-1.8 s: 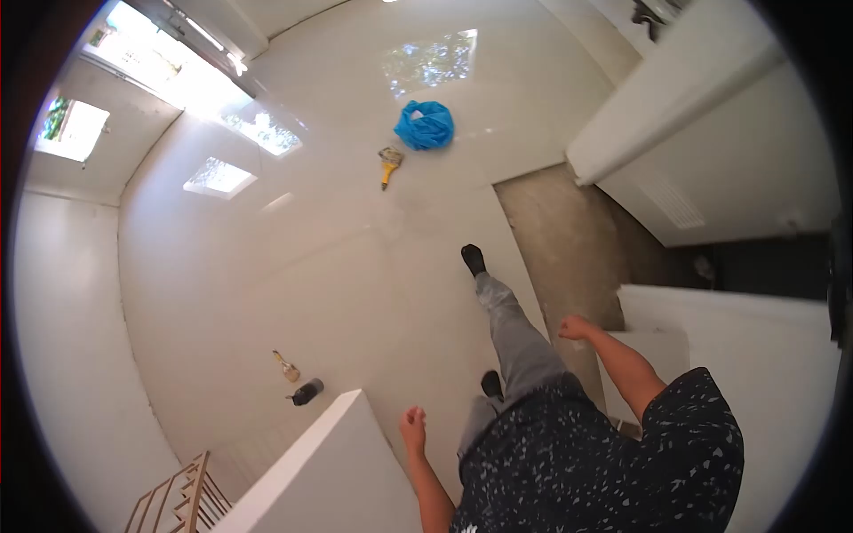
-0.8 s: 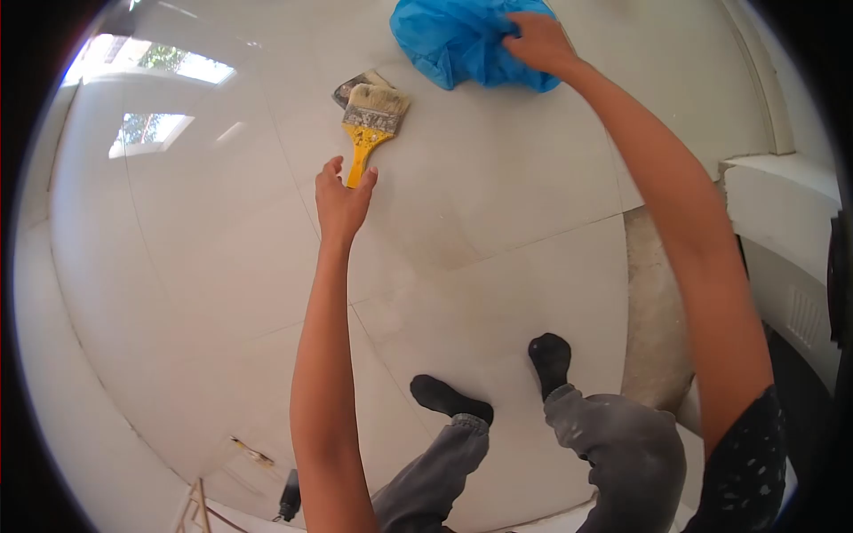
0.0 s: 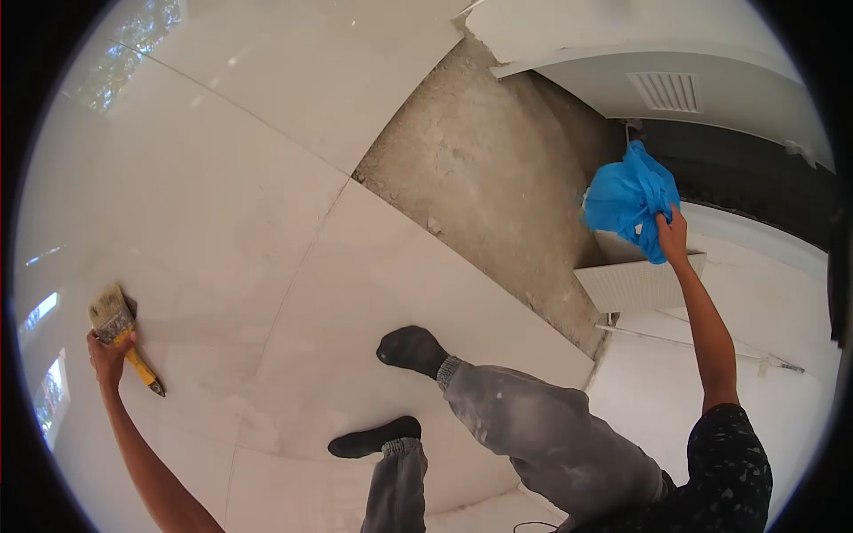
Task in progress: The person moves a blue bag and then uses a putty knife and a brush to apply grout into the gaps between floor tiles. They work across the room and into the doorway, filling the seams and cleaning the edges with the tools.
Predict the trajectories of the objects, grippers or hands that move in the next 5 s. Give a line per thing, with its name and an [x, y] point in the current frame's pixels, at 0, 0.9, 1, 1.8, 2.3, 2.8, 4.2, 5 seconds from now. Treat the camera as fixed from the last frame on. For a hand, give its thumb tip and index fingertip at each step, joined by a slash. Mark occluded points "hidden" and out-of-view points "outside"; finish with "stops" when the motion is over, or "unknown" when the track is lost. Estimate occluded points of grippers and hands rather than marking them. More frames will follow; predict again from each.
blue plastic bag: [632, 200] [679, 270] stops

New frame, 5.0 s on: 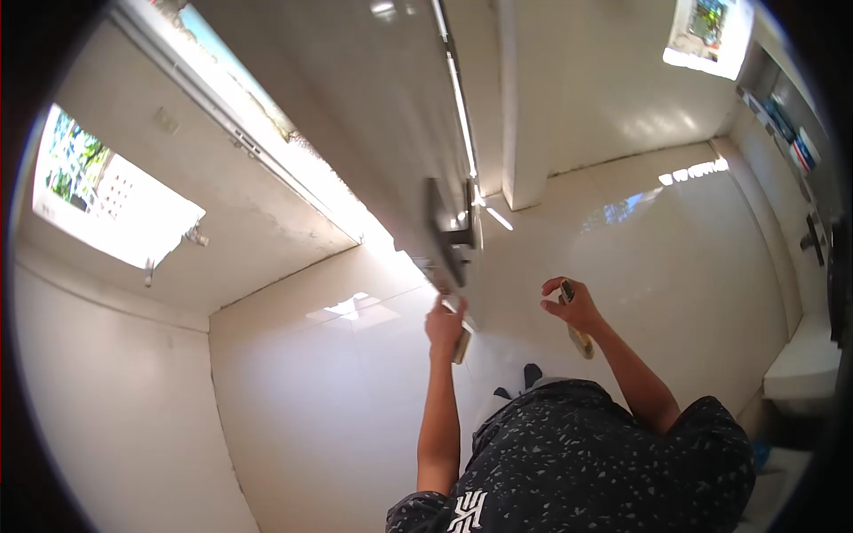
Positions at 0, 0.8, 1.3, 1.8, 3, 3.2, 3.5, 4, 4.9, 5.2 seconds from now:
yellow-handled paintbrush: [577, 330] [663, 297] [547, 330] [522, 328] [516, 319] [515, 318] [515, 318] [515, 318] [467, 292] [451, 283]
wide metal putty knife: [461, 345] [479, 363] [457, 310] [457, 283] [429, 304] [414, 308] [405, 302] [387, 306] [402, 341] [433, 359]
white paneled door: [386, 147] [624, 175] [631, 259] stops
left hand: [465, 300]/[449, 296] [458, 339]/[467, 347] [446, 293]/[457, 296] [436, 265]/[442, 265] [422, 303]/[419, 300] [413, 308]/[411, 309] [404, 303]/[403, 302] [385, 303]/[388, 301] [399, 342]/[396, 340] [430, 361]/[427, 360]
right hand: [546, 306]/[547, 293] [685, 265]/[690, 280] [545, 333]/[552, 330] [522, 312]/[530, 313] [434, 302]/[432, 304] [434, 293]/[439, 298] [446, 292]/[450, 296] [478, 302]/[480, 299] [531, 328]/[533, 327] [454, 288]/[454, 284]

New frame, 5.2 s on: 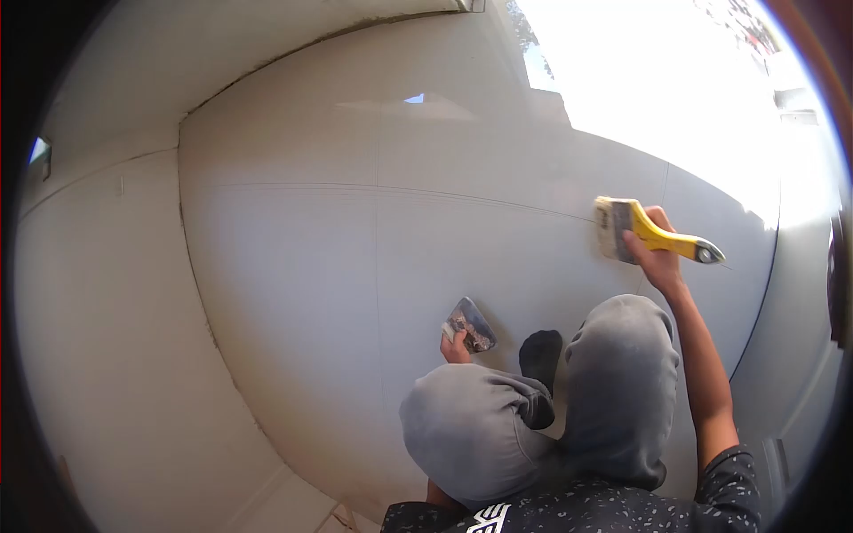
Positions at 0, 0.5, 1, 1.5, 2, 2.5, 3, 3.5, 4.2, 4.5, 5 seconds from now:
yellow-handled paintbrush: [640, 232] [582, 125] [380, 213] [371, 199] [517, 202] [663, 77] [704, 131] [625, 117] [543, 169] [467, 199] [398, 227]
wide metal putty knife: [469, 326] [455, 391] [455, 374] [452, 372] [458, 368] [454, 359] [452, 348] stops
left hand: [460, 330]/[457, 317] [449, 396]/[444, 388] [448, 381]/[442, 372] [445, 378]/[439, 368] [454, 354]/[450, 342] [446, 363]/[442, 354] [444, 353]/[439, 343] stops
right hand: [630, 236]/[634, 220] [581, 125]/[586, 125] [399, 213]/[379, 204] [396, 194]/[401, 189] [549, 208]/[549, 202] [659, 90]/[664, 85] [707, 143]/[713, 144] [635, 126]/[631, 110] [576, 176]/[583, 171] [477, 212]/[488, 200] [414, 237]/[422, 232]

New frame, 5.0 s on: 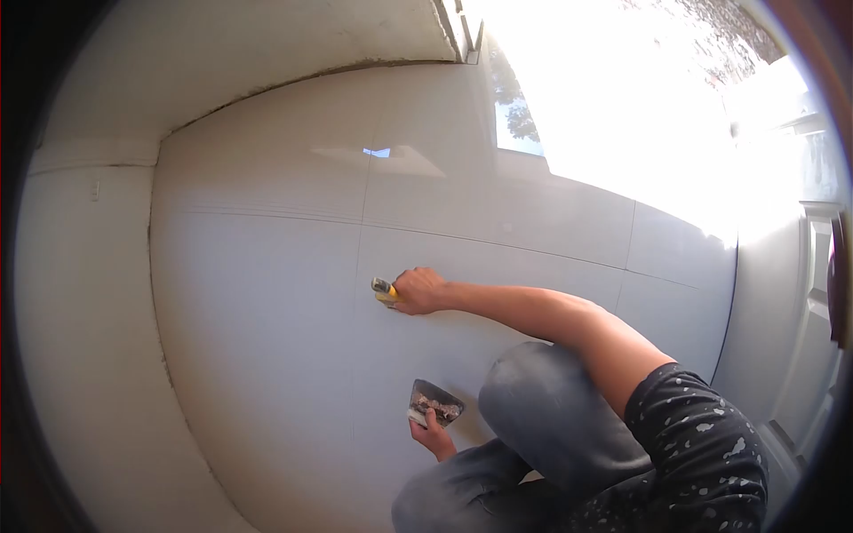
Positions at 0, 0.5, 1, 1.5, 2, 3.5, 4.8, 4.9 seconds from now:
yellow-handled paintbrush: [385, 292] [552, 196] [673, 107] [607, 71] [537, 29] [576, 7] [564, 98] [575, 60]
wide metal putty knife: [435, 404] [436, 404] [375, 391] [467, 251] [469, 163] [500, 66] hidden hidden
left hand: [428, 409]/[419, 401] [428, 409]/[419, 403] [372, 403]/[357, 388] [454, 255]/[443, 243] [461, 154]/[455, 164] [500, 75]/[496, 65] [498, 149]/[482, 153] [490, 148]/[474, 155]
right hand: [400, 302]/[406, 297] [552, 209]/[559, 198] [674, 125]/[675, 121] [595, 69]/[593, 69] [532, 33]/[522, 32] [571, 5]/[571, 0] [578, 105]/[573, 108] [586, 66]/[584, 68]

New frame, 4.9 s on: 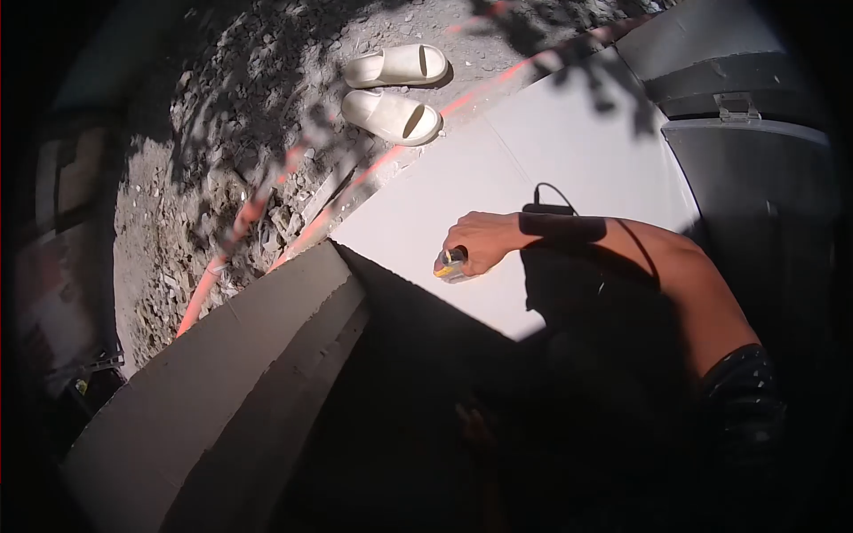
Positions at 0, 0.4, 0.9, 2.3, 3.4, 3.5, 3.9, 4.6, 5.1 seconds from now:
yellow-handled paintbrush: [450, 265] [469, 366] [657, 298] [675, 377] [623, 359] [660, 316] [681, 364] [683, 386] [683, 386]
wide metal putty knife: hidden [469, 416] [470, 426] [463, 430] [536, 454] [543, 453] [632, 416] [591, 375] [623, 346]
left hand: [477, 411]/[465, 403] [467, 420]/[462, 411] [467, 437]/[457, 424] [459, 442]/[450, 429] [537, 469]/[517, 451] [546, 470]/[527, 451] [626, 434]/[619, 420] [537, 476]/[538, 451] [497, 466]/[497, 453]
right hand: [468, 265]/[464, 257] [493, 358]/[490, 357] [655, 275]/[650, 239] [676, 370]/[687, 355] [609, 346]/[614, 332] [638, 299]/[647, 283] [678, 358]/[674, 355] [594, 383]/[595, 370] [623, 346]/[620, 349]

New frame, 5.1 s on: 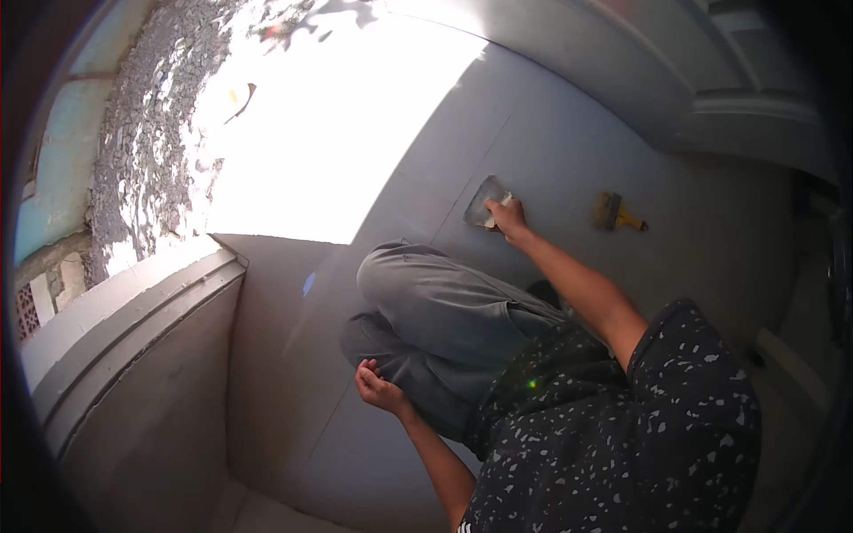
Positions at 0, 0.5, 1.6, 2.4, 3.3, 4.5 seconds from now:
yellow-handled paintbrush: [618, 215] [618, 215] [618, 215] [618, 215] hidden [453, 152]
wide metal putty knife: [488, 203] [478, 199] [487, 180] hidden hidden [366, 377]
left hand: [360, 370]/[365, 359] [357, 370]/[362, 360] [355, 373]/[361, 363] [409, 319]/[371, 292] [379, 364]/[350, 366] [379, 365]/[347, 370]
right hand: [485, 202]/[489, 208] [476, 195]/[478, 204] [472, 194]/[476, 206] [510, 238]/[503, 232] [551, 195]/[543, 191] [475, 151]/[471, 144]

